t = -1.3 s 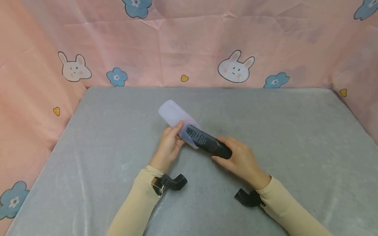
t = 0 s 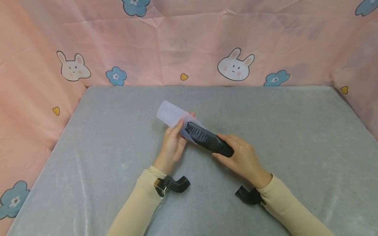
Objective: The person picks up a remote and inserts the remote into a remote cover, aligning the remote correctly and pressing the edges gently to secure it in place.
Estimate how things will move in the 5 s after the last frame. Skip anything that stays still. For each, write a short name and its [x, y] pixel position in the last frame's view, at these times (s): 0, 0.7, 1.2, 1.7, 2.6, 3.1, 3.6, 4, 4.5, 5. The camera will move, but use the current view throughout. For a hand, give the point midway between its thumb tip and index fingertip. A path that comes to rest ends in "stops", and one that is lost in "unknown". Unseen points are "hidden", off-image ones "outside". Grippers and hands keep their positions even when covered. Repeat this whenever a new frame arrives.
translucent lavender remote cover: [181, 122] [178, 119] [178, 116] [178, 115] [183, 115] [186, 117] [181, 114] [187, 116] [192, 117] [188, 120]
left hand: [191, 116] [189, 115] [195, 118] [198, 117] [197, 117] [201, 121] [195, 117] [199, 120] [203, 123] [200, 123]
right hand: [220, 146] [221, 144] [221, 144] [221, 142] [220, 144] [219, 145] [216, 151] [214, 152] stops

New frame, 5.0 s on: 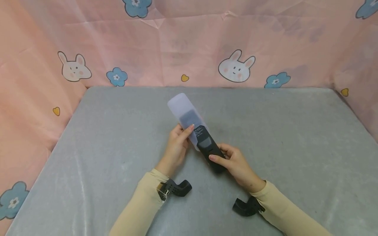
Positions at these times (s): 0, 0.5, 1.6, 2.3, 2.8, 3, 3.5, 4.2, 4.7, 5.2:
black remote control: [203, 140] [201, 137] [203, 136] [200, 134] [199, 134] [200, 134] [201, 133] [200, 131] [197, 129] [197, 129]

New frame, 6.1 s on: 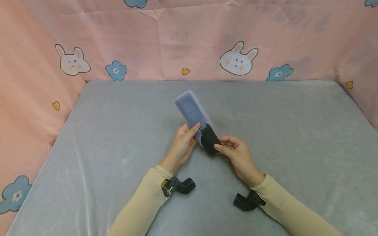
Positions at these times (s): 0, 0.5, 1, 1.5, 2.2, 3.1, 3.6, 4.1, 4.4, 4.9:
black remote control: [199, 123] [199, 123] [200, 123] [198, 123] [203, 130] [206, 133] [206, 133] [207, 137] [208, 136] [206, 133]
translucent lavender remote cover: [196, 118] [195, 118] [196, 118] [194, 119] [202, 125] [205, 128] [205, 129] [207, 130] [208, 129] [205, 128]
left hand: [206, 121] [205, 121] [207, 120] [204, 119] [209, 125] [211, 127] [210, 127] [211, 131] [211, 131] [209, 128]

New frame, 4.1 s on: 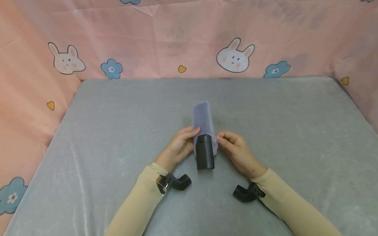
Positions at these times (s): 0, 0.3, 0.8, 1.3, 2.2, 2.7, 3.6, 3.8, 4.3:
black remote control: [204, 135] [205, 135] [203, 131] [204, 132] [195, 122] [198, 120] [197, 121] [201, 123] [206, 129]
translucent lavender remote cover: [204, 128] [205, 127] [202, 126] [203, 126] [191, 117] [195, 116] [195, 117] [198, 119] [202, 123]
left hand: [208, 129] [208, 129] [206, 126] [208, 126] [198, 119] [202, 120] [200, 118] [203, 121] [207, 128]
right hand: [220, 140] [221, 138] [220, 139] [221, 142] [216, 149] [215, 146] [222, 137] stops

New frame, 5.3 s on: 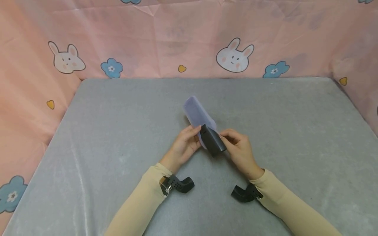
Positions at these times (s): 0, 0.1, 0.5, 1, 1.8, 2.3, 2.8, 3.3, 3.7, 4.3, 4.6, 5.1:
black remote control: [205, 127] [205, 126] [204, 127] [202, 126] [190, 112] [202, 119] [210, 125] [223, 116] [226, 114] [224, 110] [226, 111] [234, 109]
translucent lavender remote cover: [201, 122] [200, 122] [201, 124] [200, 123] [189, 110] [202, 116] [211, 123] [223, 114] [226, 112] [224, 107] [226, 109] [233, 108]
left hand: [208, 127] [210, 129] [210, 129] [208, 129] [202, 117] [210, 125] [216, 132] [217, 133] [217, 133] [215, 131] [215, 134] [219, 136]
right hand: [222, 136] [221, 137] [221, 138] [224, 141] [218, 143] [223, 131] [217, 111] [230, 101] [230, 101] [224, 104] [230, 102] [240, 99]

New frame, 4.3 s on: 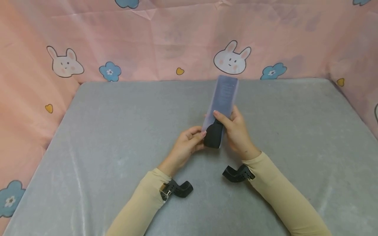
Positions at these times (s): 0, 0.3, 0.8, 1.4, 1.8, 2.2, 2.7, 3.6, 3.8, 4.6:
black remote control: [221, 112] [223, 113] [232, 111] [236, 111] [231, 113] [233, 113] [236, 111] [235, 111] [232, 111] [226, 117]
translucent lavender remote cover: [221, 109] [223, 111] [230, 110] [233, 111] [230, 113] [232, 112] [235, 111] [234, 110] [231, 111] [226, 116]
left hand: [213, 133] [213, 136] [216, 138] [217, 139] [217, 138] [223, 142] [224, 146] [223, 149] [221, 146] [215, 147]
right hand: [221, 107] [227, 105] [237, 101] [241, 101] [236, 101] [239, 100] [242, 100] [239, 101] [236, 103] [228, 107]

